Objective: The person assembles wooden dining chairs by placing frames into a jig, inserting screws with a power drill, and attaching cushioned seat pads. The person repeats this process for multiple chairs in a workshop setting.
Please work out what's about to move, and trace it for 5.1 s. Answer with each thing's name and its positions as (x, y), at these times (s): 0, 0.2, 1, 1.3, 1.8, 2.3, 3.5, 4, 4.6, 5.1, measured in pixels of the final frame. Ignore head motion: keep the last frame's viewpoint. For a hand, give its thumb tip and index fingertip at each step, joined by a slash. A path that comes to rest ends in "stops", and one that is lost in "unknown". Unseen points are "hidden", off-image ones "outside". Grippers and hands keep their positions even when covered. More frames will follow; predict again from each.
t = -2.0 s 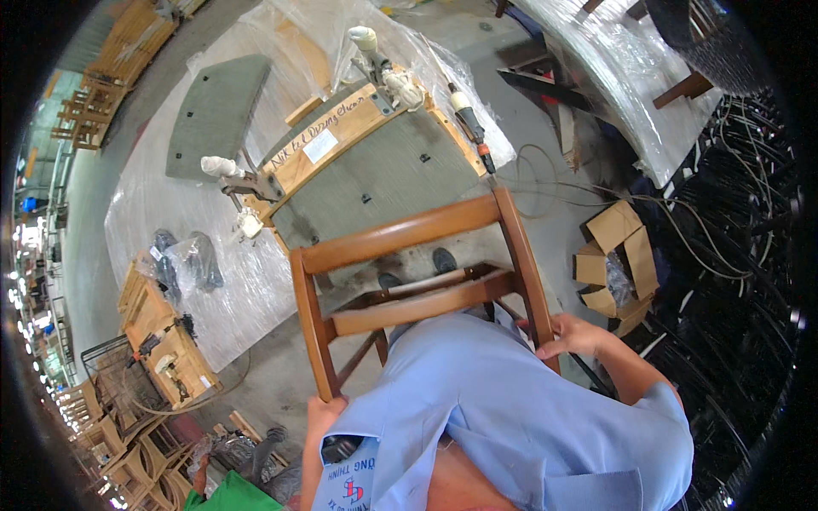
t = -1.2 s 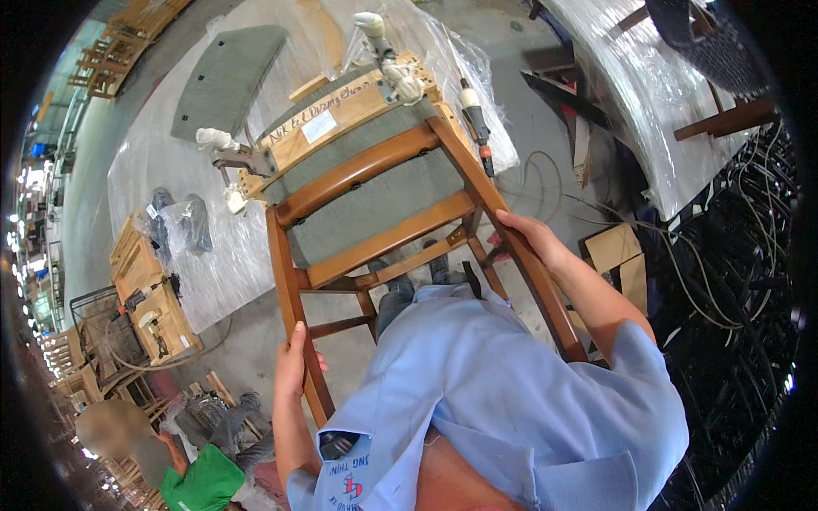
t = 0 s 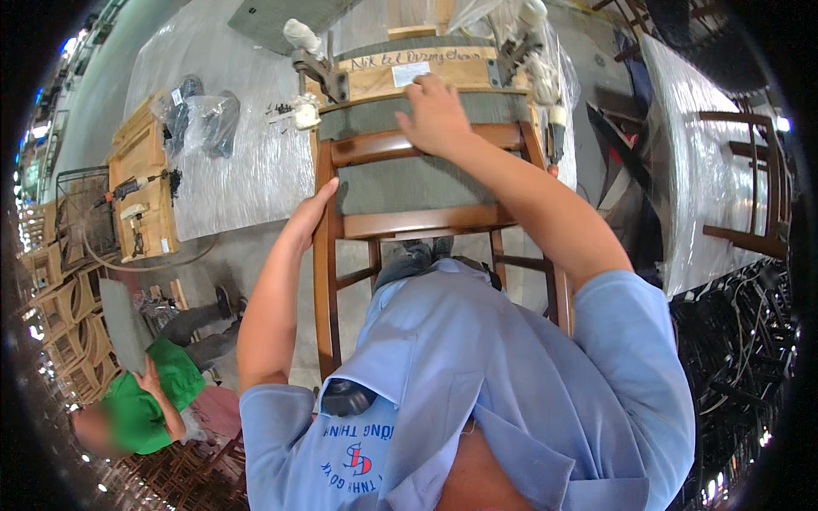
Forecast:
brown wooden chair frame: (422, 221) (427, 220) (442, 223) (445, 221) (444, 224) (435, 219) (433, 227) (443, 219) (437, 221) (437, 221)
toggle clamp with white-wrapped handle: (311, 66) (311, 66) (316, 65) (340, 80) (351, 88) (330, 78) stops
toggle clamp with white-wrapped handle: (527, 51) (527, 51) (527, 51) (527, 51) (527, 51) (527, 51) (526, 58) (487, 73) (514, 64) (514, 64)
left hand: (336, 184)/(326, 197) (343, 166)/(350, 185) (355, 177)/(359, 189) (359, 176)/(363, 188) (359, 179)/(362, 191) (338, 167)/(326, 172) (546, 34)/(523, 13) (505, 16)/(494, 23) (418, 24)/(413, 14) (303, 138)/(296, 138)
right hand: (402, 117)/(416, 95) (371, 115)/(389, 82) (310, 29)/(319, 13) (304, 18)/(336, 10) (319, 29)/(344, 30) (487, 156)/(501, 147) (515, 177)/(527, 185) (509, 178)/(519, 185) (472, 243)/(471, 243) (494, 270)/(495, 269)

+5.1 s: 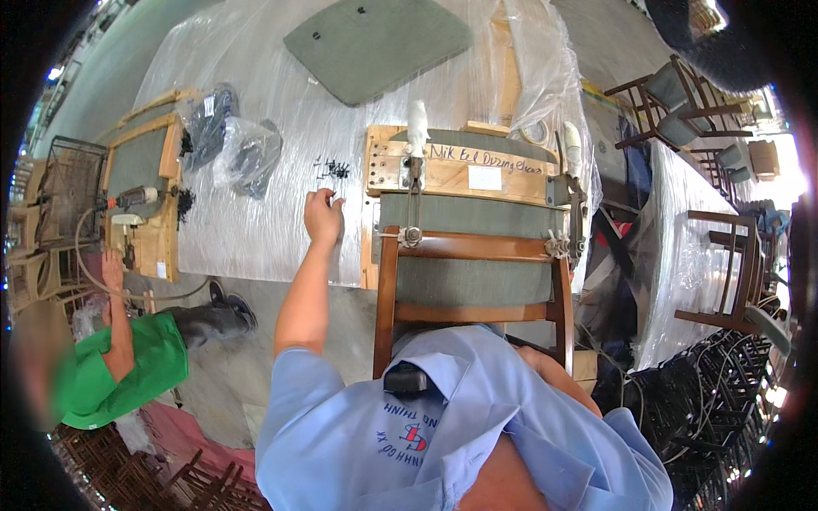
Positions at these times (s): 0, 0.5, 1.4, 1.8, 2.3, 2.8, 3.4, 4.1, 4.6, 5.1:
power screwdriver with long bit: (576, 238) (576, 238) (576, 238) (576, 238) (576, 238) (576, 238) (571, 236) (585, 328) (559, 317) (534, 385)
handful of small black screws: (331, 198) (311, 193) (315, 179) (317, 175) (299, 188) (296, 195) (307, 283) (488, 353) (468, 371) (469, 368)
left hand: (339, 200)/(331, 198) (311, 187)/(310, 182) (318, 183)/(315, 178) (321, 178)/(317, 179) (301, 182)/(298, 177) (301, 180)/(297, 188) (302, 270)/(301, 272) (499, 358)/(496, 359) (478, 372)/(477, 370) (476, 371)/(480, 369)
right hand: (500, 350)/(498, 347) (507, 350)/(503, 352) (507, 353)/(510, 353) (502, 352)/(500, 366) (498, 353)/(497, 367) (574, 295)/(566, 295) (555, 236)/(569, 234) (582, 315)/(576, 316) (558, 320)/(545, 311) (537, 374)/(535, 369)

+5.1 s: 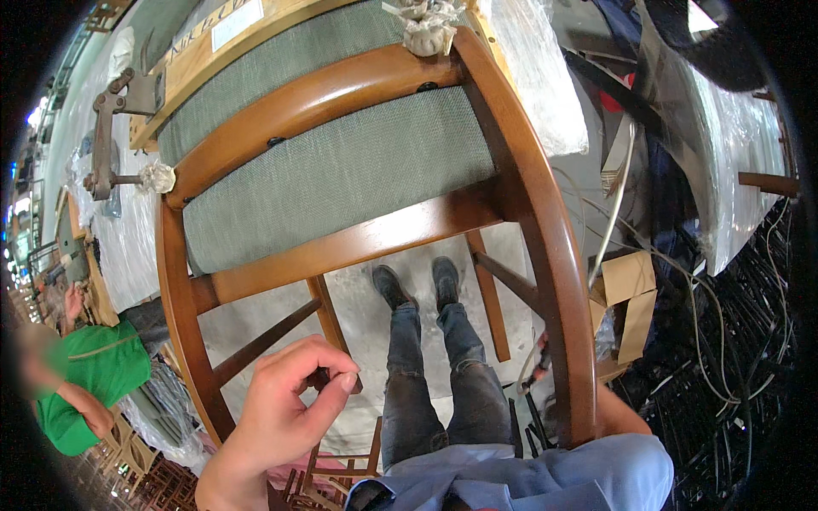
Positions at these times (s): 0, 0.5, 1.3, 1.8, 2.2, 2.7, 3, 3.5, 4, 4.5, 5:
power screwdriver with long bit: (552, 342) (523, 420) (472, 395) (488, 381) (496, 372) (500, 361) (508, 360) (518, 357) (517, 358) (508, 354) (478, 445)
handful of small black screws: (320, 379) (313, 360) (252, 320) (255, 327) (257, 321) (271, 319) (276, 322) (279, 323) (277, 326) (288, 325) (255, 297)
left hand: (347, 379)/(350, 376) (338, 358)/(348, 349) (248, 301)/(259, 300) (262, 307)/(260, 319) (249, 306)/(269, 305) (261, 311)/(274, 299) (262, 313)/(278, 301) (266, 317)/(280, 303) (266, 319)/(279, 305) (274, 317)/(288, 302) (245, 285)/(255, 271)
right hand: (558, 319)/(555, 309) (511, 431)/(518, 418) (463, 414)/(456, 384) (468, 406)/(461, 378) (474, 388)/(457, 366) (477, 385)/(463, 358) (488, 389)/(468, 354) (503, 383)/(475, 358) (509, 382)/(473, 361) (501, 382)/(464, 339) (461, 450)/(459, 424)

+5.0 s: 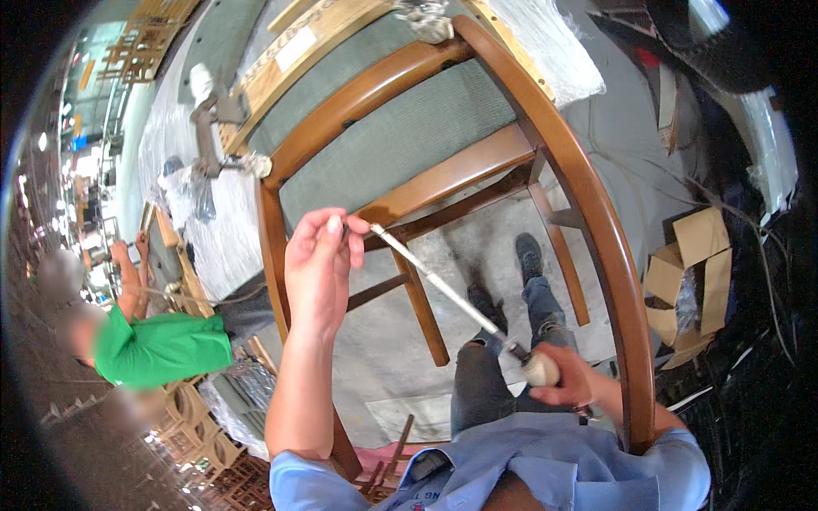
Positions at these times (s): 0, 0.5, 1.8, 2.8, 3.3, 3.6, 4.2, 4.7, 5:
power screwdriver with long bit: (542, 372) (503, 396) (495, 382) (458, 326) (446, 318) (450, 313) (481, 335) (471, 358) (465, 358)
handful of small black screws: (343, 230) (342, 221) (344, 219) (356, 223) (361, 208) (360, 205) (366, 200) (342, 190) (338, 186)
left hand: (335, 219)/(342, 211) (334, 204)/(345, 199) (356, 208)/(357, 201) (375, 218)/(359, 205) (374, 203)/(360, 205) (372, 197)/(362, 203) (374, 201)/(367, 203) (350, 184)/(355, 191) (332, 178)/(340, 180)
right hand: (532, 392)/(531, 367) (490, 414)/(489, 397) (488, 396)/(482, 382) (448, 332)/(440, 325) (431, 327)/(431, 319) (437, 324)/(436, 314) (466, 347)/(466, 330) (459, 373)/(459, 358) (455, 374)/(454, 359)

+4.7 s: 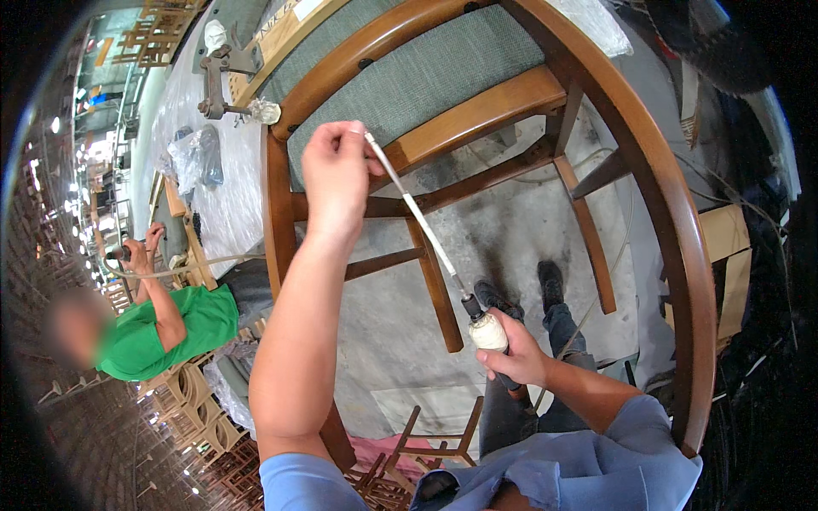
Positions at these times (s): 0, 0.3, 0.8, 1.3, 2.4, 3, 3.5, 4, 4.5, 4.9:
power screwdriver with long bit: (489, 337) (483, 337) (486, 340) (419, 330) (384, 298) (531, 337) (716, 226) outside outside outside
toggle clamp with white-wrapped handle: (216, 70) (216, 70) (216, 70) (216, 70) (216, 70) (216, 70) (216, 70) (216, 70) (216, 70) (229, 56)
handful of small black screws: (355, 135) (351, 128) (352, 117) hidden hidden hidden hidden hidden hidden hidden
left hand: (364, 128)/(369, 137) (344, 118)/(353, 122) (344, 115)/(355, 116) (442, 161)/(433, 121) (455, 176)/(438, 129) (453, 188)/(442, 129) (460, 184)/(447, 126) (479, 192)/(464, 145) (466, 179)/(464, 134) (220, 25)/(220, 26)
right hand: (476, 355)/(477, 337) (471, 355)/(471, 338) (483, 357)/(471, 344) (416, 341)/(408, 322) (382, 318)/(381, 314) (519, 350)/(526, 334) (686, 214)/(697, 199) outside outside outside

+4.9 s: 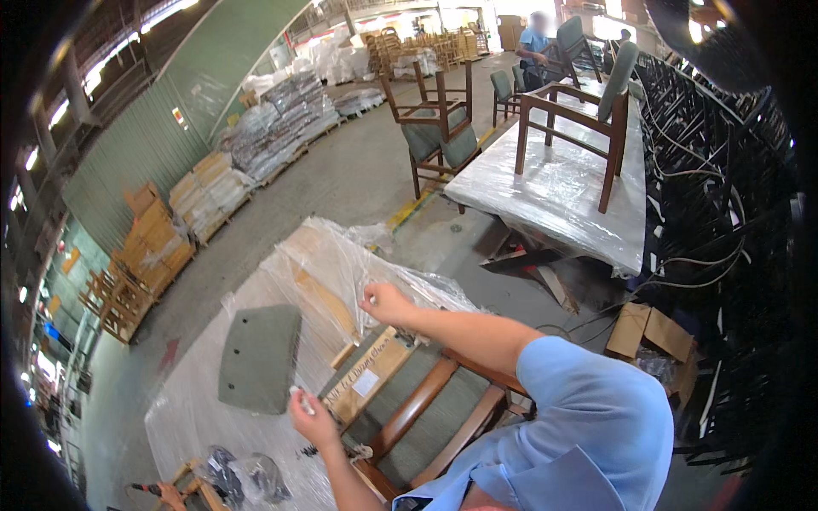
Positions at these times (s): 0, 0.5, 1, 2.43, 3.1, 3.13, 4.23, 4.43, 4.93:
toggle clamp with white-wrapped handle: (403, 327) (382, 316) (387, 314) (406, 325) (406, 325) (406, 325) hidden hidden hidden
wooden chair with green padded backrest: (585, 118) (585, 118) (585, 118) (585, 118) (585, 118) (585, 118) (590, 104) (591, 108) (597, 81)
left hand: (311, 398)/(305, 397) (283, 384)/(286, 390) (267, 392)/(275, 402) (600, 385)/(592, 377) (591, 384)/(580, 383) (590, 378)/(579, 376) (613, 65)/(604, 56) (613, 74)/(601, 61) (615, 80)/(600, 59)
right hand: (359, 304)/(369, 305) (351, 304)/(358, 309) (349, 304)/(356, 305) (644, 461)/(639, 464) (632, 278)/(632, 280) (628, 257)/(629, 258) (585, 152)/(594, 153) (584, 161)/(593, 161) (604, 127)/(608, 128)

